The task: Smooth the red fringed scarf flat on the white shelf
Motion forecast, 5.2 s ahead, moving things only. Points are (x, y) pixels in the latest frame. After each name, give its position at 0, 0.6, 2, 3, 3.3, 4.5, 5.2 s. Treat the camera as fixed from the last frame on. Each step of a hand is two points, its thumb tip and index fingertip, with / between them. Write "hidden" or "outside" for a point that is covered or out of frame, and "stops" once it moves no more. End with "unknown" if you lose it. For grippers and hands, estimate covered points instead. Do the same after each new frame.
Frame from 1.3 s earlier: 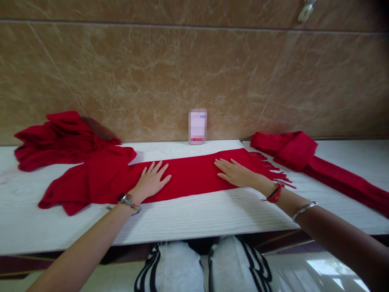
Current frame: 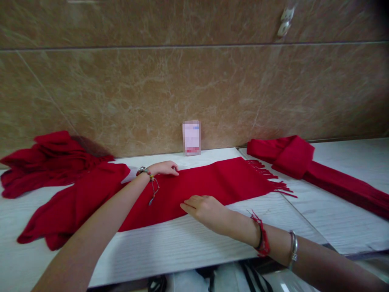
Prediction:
red fringed scarf: (157, 197) (162, 198) (187, 175) (201, 190) (181, 179) (181, 179) (181, 183)
left hand: (177, 175)/(177, 175) (182, 172)/(181, 173) (208, 132)/(211, 128) (233, 154)/(236, 149) (230, 157)/(239, 155) (241, 170)/(242, 163) (246, 178)/(231, 161)
right hand: (192, 212)/(182, 208) (195, 208)/(193, 212) (251, 163)/(237, 158) (274, 182)/(262, 176) (274, 185)/(263, 181) (254, 170)/(245, 165) unknown

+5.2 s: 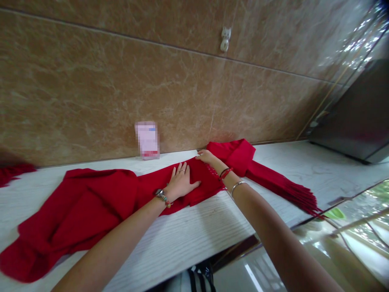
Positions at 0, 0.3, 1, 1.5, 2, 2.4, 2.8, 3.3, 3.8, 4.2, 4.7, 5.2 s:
left hand: (201, 182)/(189, 166) (201, 182)/(190, 166) (202, 184)/(190, 167) (197, 207)/(189, 180) (175, 199)/(183, 196) (174, 198)/(183, 193) (177, 204)/(188, 198) (188, 181)/(187, 173) (189, 183)/(182, 170) stops

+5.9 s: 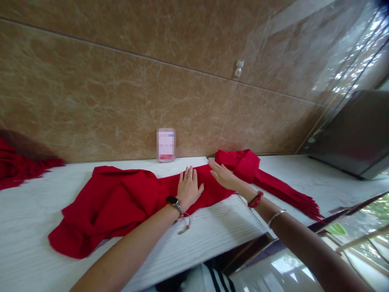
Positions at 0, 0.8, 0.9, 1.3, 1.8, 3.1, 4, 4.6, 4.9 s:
red fringed scarf: (149, 193) (149, 193) (149, 193) (149, 193) (156, 198) (136, 206) (138, 208) (130, 209) (128, 209)
left hand: (203, 184)/(195, 171) (211, 192)/(197, 175) (196, 181)/(185, 165) (126, 175)/(118, 165) (108, 186)/(108, 175) unknown
right hand: (211, 173)/(206, 164) (222, 182)/(216, 173) (217, 176)/(213, 166) (166, 180)/(163, 171) (162, 188)/(160, 178) (156, 198)/(155, 187) stops

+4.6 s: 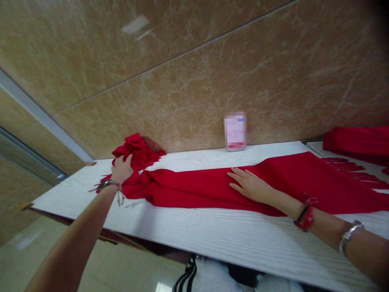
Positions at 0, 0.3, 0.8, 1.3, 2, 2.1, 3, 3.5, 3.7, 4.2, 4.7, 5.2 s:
red fringed scarf: (207, 187) (206, 188) (206, 188) (211, 187) (210, 181) (210, 181) (214, 181) (216, 182) (216, 183) (207, 189) (199, 189) (196, 193)
left hand: (133, 166)/(132, 156) (172, 184)/(175, 171) (168, 178)/(175, 178) (201, 204)/(206, 193) (192, 193)/(206, 186) (196, 191)/(206, 182) (201, 192)/(208, 183) (206, 195)/(214, 191) (198, 197)/(207, 195) (160, 194)/(168, 188) (146, 198)/(153, 194) (174, 201)/(184, 194)
right hand: (231, 184)/(227, 174) (231, 184)/(227, 174) (227, 191)/(219, 183) (226, 189)/(219, 183) (233, 198)/(210, 187) (232, 192)/(213, 181) (236, 192)/(220, 184) (234, 196)/(227, 194) (238, 202)/(230, 201) (236, 210)/(231, 209) (224, 214)/(207, 208) (223, 226)/(206, 215)

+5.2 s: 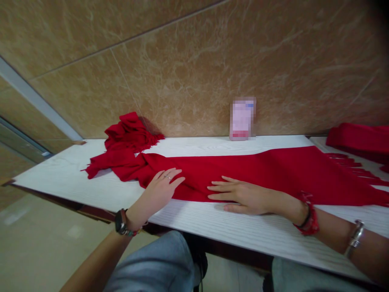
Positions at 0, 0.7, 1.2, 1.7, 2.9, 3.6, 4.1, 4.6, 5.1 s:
red fringed scarf: (198, 178) (201, 177) (203, 175) (203, 178) (207, 165) stops
left hand: (172, 185)/(183, 178) (172, 187)/(180, 186) (165, 179)/(176, 177) (168, 189)/(174, 190) (212, 180)/(210, 167) unknown
right hand: (224, 210)/(207, 199) (227, 192)/(210, 189) (237, 189)/(219, 183) (248, 191)/(231, 185) (251, 180)/(240, 163) (274, 156)/(270, 145) (255, 162)/(250, 148) (246, 171)/(240, 159) (243, 178)/(236, 164)

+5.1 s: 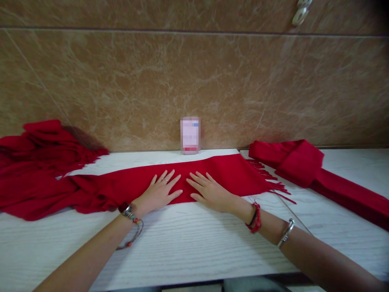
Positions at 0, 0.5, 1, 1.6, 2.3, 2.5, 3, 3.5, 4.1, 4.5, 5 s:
left hand: (181, 192)/(179, 176) (164, 180)/(161, 170) (164, 181)/(161, 170) (163, 179)/(161, 169) (162, 179)/(160, 170) (165, 180)/(165, 169) (168, 184)/(167, 172) (168, 182)/(166, 170) (168, 181)/(168, 171) (166, 177)/(167, 167) (166, 178)/(165, 168)
right hand: (191, 197)/(186, 182) (195, 190)/(190, 176) (171, 184)/(170, 172) (173, 177)/(171, 168) (227, 162)/(223, 157) (200, 170)/(198, 160) (210, 184)/(206, 175) (225, 166)/(222, 158) (226, 161)/(224, 155) (200, 170)/(198, 158) (187, 189)/(184, 176)

